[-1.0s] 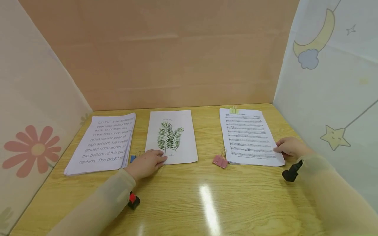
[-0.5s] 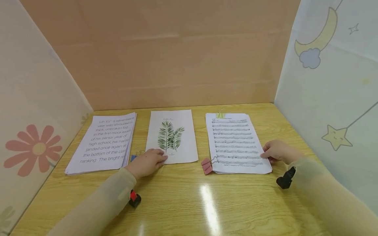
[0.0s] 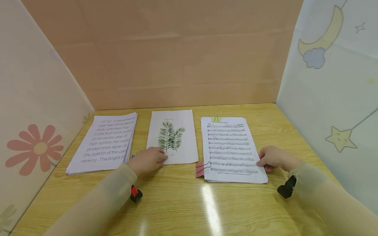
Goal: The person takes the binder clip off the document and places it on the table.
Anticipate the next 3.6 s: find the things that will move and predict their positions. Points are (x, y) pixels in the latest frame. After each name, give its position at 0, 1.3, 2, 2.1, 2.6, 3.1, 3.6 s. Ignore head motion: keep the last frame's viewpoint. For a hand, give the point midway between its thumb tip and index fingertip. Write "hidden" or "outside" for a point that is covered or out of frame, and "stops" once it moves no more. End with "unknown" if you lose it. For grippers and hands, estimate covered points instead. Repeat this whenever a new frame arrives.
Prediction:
stack of sheet music: (230, 147) (231, 153) (234, 156) (234, 155) (238, 150) (245, 150) (229, 152)
yellow binder clip: (216, 119) (214, 123) (215, 123) (216, 121) (222, 112) (228, 107) (213, 107)
left hand: (168, 163) (206, 122) (209, 123) (210, 121) (214, 114) (219, 109) (203, 108)
right hand: (263, 166) (264, 171) (267, 172) (267, 172) (272, 173) (272, 168) (261, 159)

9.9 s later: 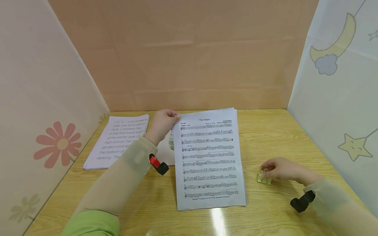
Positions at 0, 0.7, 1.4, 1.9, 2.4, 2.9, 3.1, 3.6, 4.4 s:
stack of sheet music: (209, 159) (209, 159) (216, 157) (238, 160) (253, 165) (252, 167) (249, 168) (248, 160) (243, 145)
yellow binder clip: (264, 179) (287, 172) stops
left hand: (182, 117) (182, 117) (190, 116) (214, 116) (230, 121) (231, 127) (229, 127) (224, 132) (216, 165)
right hand: (267, 174) (290, 168) (278, 152) (282, 149) (251, 206) (245, 220) (247, 215) (247, 196) (247, 175)

